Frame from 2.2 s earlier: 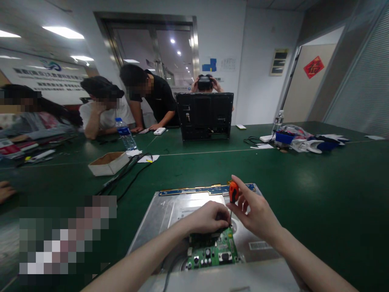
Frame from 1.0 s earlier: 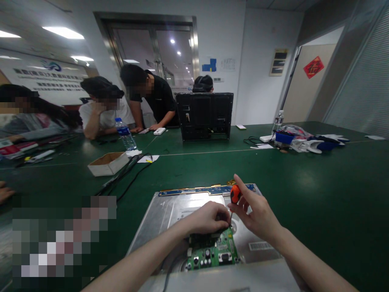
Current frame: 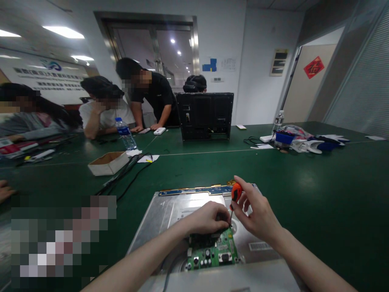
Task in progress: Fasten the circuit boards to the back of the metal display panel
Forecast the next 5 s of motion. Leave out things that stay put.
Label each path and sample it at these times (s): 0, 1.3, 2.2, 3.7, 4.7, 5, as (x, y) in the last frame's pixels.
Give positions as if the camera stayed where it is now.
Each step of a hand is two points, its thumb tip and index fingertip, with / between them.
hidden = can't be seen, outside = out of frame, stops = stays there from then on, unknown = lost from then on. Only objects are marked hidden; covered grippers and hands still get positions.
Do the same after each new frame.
left hand: (234, 228)/(230, 228) (226, 228)/(231, 229) stops

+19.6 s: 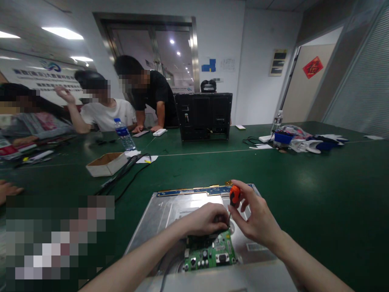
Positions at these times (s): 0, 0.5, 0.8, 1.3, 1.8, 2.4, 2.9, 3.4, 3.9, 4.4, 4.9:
orange and black screwdriver: (234, 200) (232, 200) (232, 200) (233, 200) (234, 199) (233, 200) (233, 199) (236, 198) (237, 197) (237, 195) (245, 197)
left hand: (225, 229)/(227, 229) (225, 229)/(227, 228) (225, 229)/(228, 228) (225, 229)/(229, 228) (225, 230)/(228, 228) (225, 229)/(229, 228) (225, 229)/(228, 229) (225, 225)/(228, 226) (204, 197)/(204, 200) (197, 210)/(198, 212) (213, 247)/(221, 253)
right hand: (233, 205)/(230, 182) (233, 205)/(230, 180) (232, 205)/(229, 181) (232, 203)/(229, 181) (233, 201)/(232, 180) (232, 203)/(230, 181) (232, 202)/(231, 181) (234, 200)/(236, 179) (233, 199)/(237, 178) (234, 198)/(237, 178) (240, 200)/(243, 178)

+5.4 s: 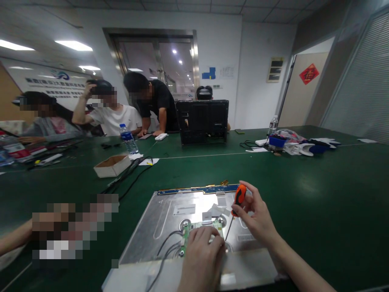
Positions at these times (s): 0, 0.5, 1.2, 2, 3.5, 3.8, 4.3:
orange and black screwdriver: (238, 204) (237, 206) (238, 210) (229, 220) (229, 221) (229, 221) (229, 218)
right hand: (233, 204)/(237, 184) (233, 206)/(237, 186) (235, 210)/(239, 189) (229, 225)/(227, 203) stops

